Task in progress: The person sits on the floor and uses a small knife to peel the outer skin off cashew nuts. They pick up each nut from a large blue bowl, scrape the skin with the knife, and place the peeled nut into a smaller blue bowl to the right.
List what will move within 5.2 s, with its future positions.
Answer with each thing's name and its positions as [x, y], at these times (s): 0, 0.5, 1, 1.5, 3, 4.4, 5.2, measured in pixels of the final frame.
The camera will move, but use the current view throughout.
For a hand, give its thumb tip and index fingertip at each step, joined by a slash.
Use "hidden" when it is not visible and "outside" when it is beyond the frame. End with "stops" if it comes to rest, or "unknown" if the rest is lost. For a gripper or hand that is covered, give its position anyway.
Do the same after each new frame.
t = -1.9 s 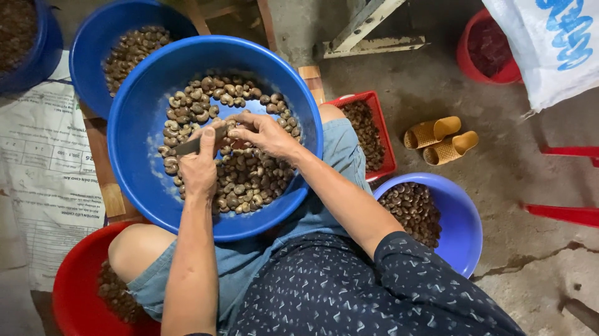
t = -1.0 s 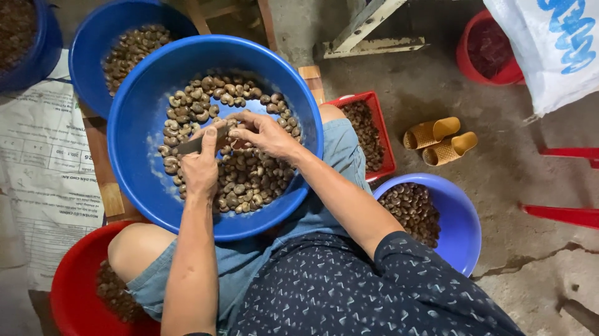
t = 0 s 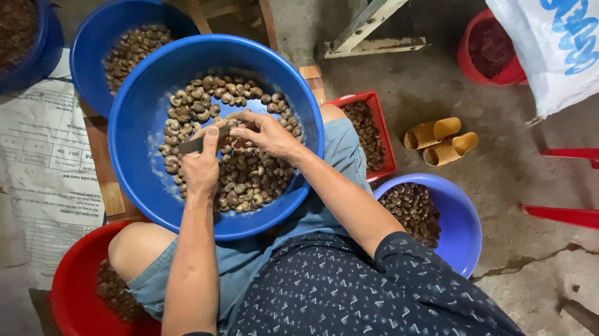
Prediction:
left hand: [213, 129]/[222, 126] [211, 127]/[221, 124] [203, 122]/[210, 115] [210, 126]/[218, 124] [200, 122]/[207, 119] [213, 127]/[217, 127] [204, 127]/[211, 123]
right hand: [234, 131]/[229, 115] [236, 130]/[232, 115] [254, 118]/[250, 102] [392, 172]/[397, 174] [238, 154]/[237, 153] [230, 130]/[227, 120] [228, 130]/[226, 121]

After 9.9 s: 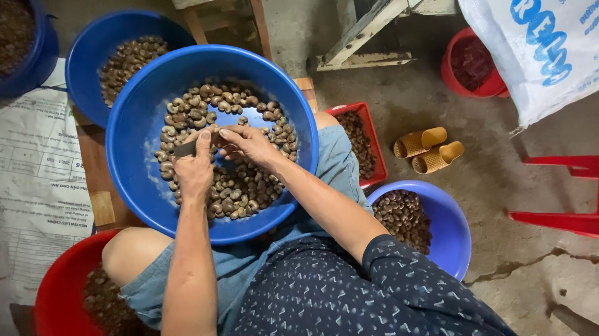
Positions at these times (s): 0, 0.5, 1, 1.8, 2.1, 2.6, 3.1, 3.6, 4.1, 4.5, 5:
right hand: [225, 132]/[219, 130] [226, 130]/[217, 130] [226, 132]/[219, 129] [225, 133]/[221, 129] [225, 132]/[221, 129] [223, 136]/[221, 131] [226, 131]/[220, 126] [226, 134]/[221, 127] [227, 135]/[224, 128] [223, 140]/[223, 129] [223, 145]/[221, 132]

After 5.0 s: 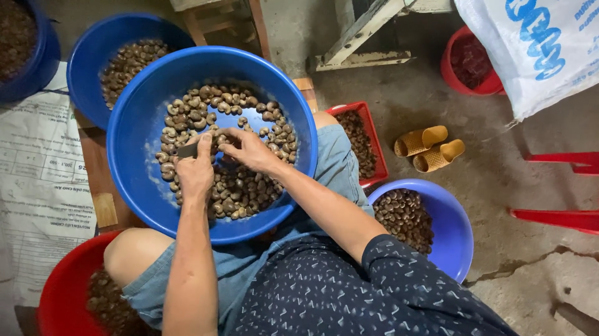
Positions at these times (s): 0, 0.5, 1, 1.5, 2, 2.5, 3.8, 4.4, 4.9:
small dark knife: [193, 149] [193, 149] [194, 149] [185, 147] [167, 152] [137, 149] [179, 149] [193, 155] [193, 156]
left hand: [206, 136]/[209, 135] [205, 134]/[211, 132] [208, 135]/[211, 135] [196, 133]/[202, 132] [178, 136]/[183, 130] [145, 136]/[153, 128] [192, 142]/[193, 135] [209, 143]/[209, 138] [205, 141]/[208, 137]
right hand: [223, 145]/[221, 132] [226, 143]/[223, 128] [225, 140]/[219, 129] [227, 136]/[222, 124] [365, 137]/[372, 128] [402, 182]/[412, 174] [243, 146]/[240, 139] [227, 135]/[220, 128] [224, 142]/[221, 133]

